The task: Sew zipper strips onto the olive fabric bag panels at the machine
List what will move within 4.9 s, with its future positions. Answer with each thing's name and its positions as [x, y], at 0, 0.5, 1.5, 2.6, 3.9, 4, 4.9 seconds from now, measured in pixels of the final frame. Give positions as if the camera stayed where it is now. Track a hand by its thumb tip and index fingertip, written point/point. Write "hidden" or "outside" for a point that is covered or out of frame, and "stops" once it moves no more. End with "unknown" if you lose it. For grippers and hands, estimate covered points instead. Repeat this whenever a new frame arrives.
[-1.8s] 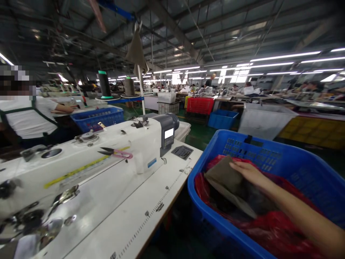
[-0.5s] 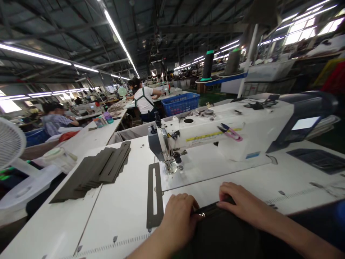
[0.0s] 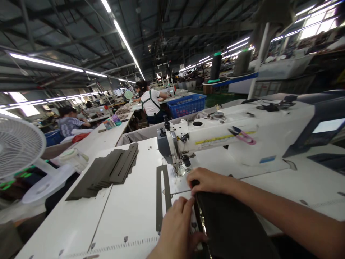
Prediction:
olive fabric panel with gold zipper: [227, 224] [219, 206] [217, 196] [207, 195] [214, 188] [213, 188] [207, 190]
olive slotted zipper facing strip: [163, 196] [163, 196] [163, 196] [182, 213] [177, 207] [175, 205] [189, 205]
left hand: [204, 240]/[198, 205] [206, 231]/[196, 193] [208, 222]/[192, 176] [168, 217]/[170, 200] [176, 194]/[185, 184] [175, 194]/[184, 184] [180, 185]/[182, 182]
right hand: [191, 193]/[192, 191] [219, 177]/[232, 186] [205, 181]/[198, 168] [194, 198]/[186, 182] [188, 192]/[182, 177] [187, 193]/[181, 177] [192, 191]/[180, 179]

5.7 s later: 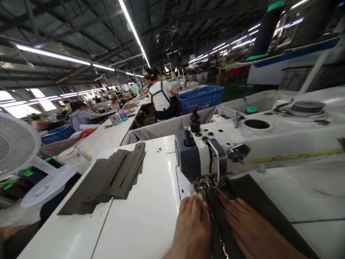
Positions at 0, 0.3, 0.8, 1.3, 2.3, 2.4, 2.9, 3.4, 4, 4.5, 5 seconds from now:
olive fabric panel with gold zipper: [253, 214] [253, 215] [252, 220] [252, 216] [258, 220] [256, 216] [248, 200] [243, 193] [240, 192] [242, 193] [243, 200]
olive slotted zipper facing strip: [217, 225] [219, 226] [217, 229] [216, 225] [217, 219] [216, 216] [213, 200] [206, 202] [214, 202] stops
left hand: [206, 213]/[209, 203] [205, 212]/[209, 204] [205, 210]/[209, 205] [200, 206]/[206, 202] [213, 226]/[216, 221] [212, 222]/[214, 217] [205, 201]/[206, 203] [197, 218]/[206, 202] [212, 219]/[214, 217] [207, 221]/[219, 219] [207, 224]/[216, 222]
right hand: [231, 226]/[208, 202] [230, 224]/[208, 200] [227, 221]/[207, 200] [242, 250]/[217, 224] outside outside/[220, 253] [229, 232]/[211, 227] [213, 204]/[204, 206] [215, 187]/[212, 192] [217, 184]/[216, 188] [226, 232]/[209, 225]

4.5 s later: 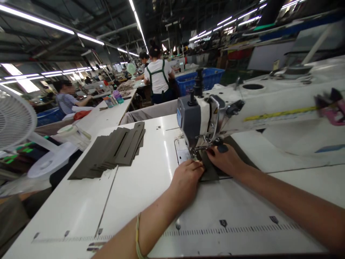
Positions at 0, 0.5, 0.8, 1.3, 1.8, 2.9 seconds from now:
olive fabric panel with gold zipper: [229, 153] [229, 156] [232, 152] [227, 147] stops
olive slotted zipper facing strip: [206, 162] [205, 160] [205, 158] [201, 153] [200, 155] [197, 154]
left hand: [198, 174]/[208, 172] [199, 175]/[205, 174] [198, 169]/[205, 170] [197, 159]/[198, 159] [194, 162]/[197, 161] [193, 156]/[194, 159]
right hand: [209, 150]/[207, 153] [213, 178]/[200, 175] [212, 172]/[200, 174] [210, 160]/[202, 166] [212, 161]/[204, 167] [208, 157]/[200, 160]

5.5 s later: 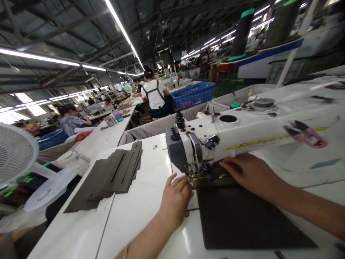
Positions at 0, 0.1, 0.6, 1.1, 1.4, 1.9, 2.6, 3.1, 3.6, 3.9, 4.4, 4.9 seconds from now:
olive fabric panel with gold zipper: [243, 212] [231, 210] [240, 205] [239, 207] [234, 207] [235, 205] [232, 197] [229, 195] [218, 213] [224, 235] [226, 217] [235, 223]
olive slotted zipper facing strip: [218, 178] [225, 177] [225, 173] [227, 170] [227, 168] [228, 168] [225, 166] [224, 166] [210, 222] [215, 221] hidden hidden
left hand: [193, 190]/[196, 188] [191, 188]/[195, 186] [192, 186]/[196, 187] [192, 186]/[196, 186] [195, 186]/[198, 184] [194, 182]/[196, 185] [189, 180]/[193, 184] [187, 180]/[192, 183] [196, 225]/[205, 218] [202, 212]/[209, 207] [202, 194]/[203, 194] [200, 223]/[204, 222]

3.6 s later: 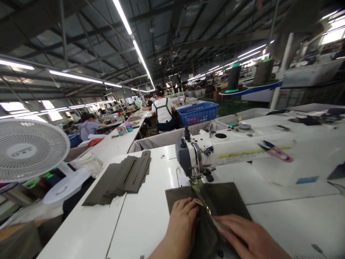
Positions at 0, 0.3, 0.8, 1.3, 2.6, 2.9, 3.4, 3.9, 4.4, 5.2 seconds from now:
olive fabric panel with gold zipper: [216, 209] [219, 222] [220, 208] [231, 223] [231, 214] [231, 213] [232, 210] [229, 207] [230, 205] [223, 195]
olive slotted zipper facing strip: [209, 216] [212, 211] hidden hidden [207, 216] [211, 221] [211, 218] [210, 215] [212, 217] [205, 204]
left hand: [198, 220]/[205, 215] [202, 207]/[208, 202] [203, 193]/[204, 194] [201, 217]/[205, 218] [193, 195]/[198, 192] [200, 196]/[203, 196] [198, 196]/[202, 193] [201, 207]/[205, 202] [202, 209]/[206, 203] [197, 194]/[202, 192]
right hand: [222, 218]/[216, 224] [219, 201]/[224, 215] [206, 230]/[202, 234] [232, 190]/[224, 181] [208, 198]/[200, 190] [209, 196]/[200, 188] [207, 202]/[200, 194] [220, 225]/[213, 223] [218, 233]/[212, 223] [207, 199]/[198, 186]

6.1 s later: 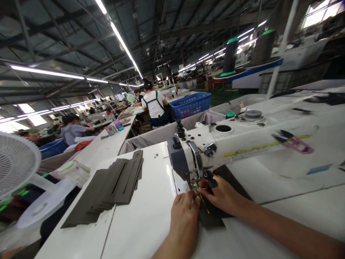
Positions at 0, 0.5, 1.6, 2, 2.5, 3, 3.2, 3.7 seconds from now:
olive fabric panel with gold zipper: [224, 191] [225, 188] [222, 184] [222, 184] [221, 178] stops
olive slotted zipper facing strip: [206, 201] [207, 201] [202, 188] [199, 191] [197, 188] stops
left hand: [198, 203]/[202, 199] [199, 207]/[203, 204] [193, 199]/[199, 195] [196, 209]/[202, 202] [195, 194]/[197, 198] [195, 192]/[194, 197] stops

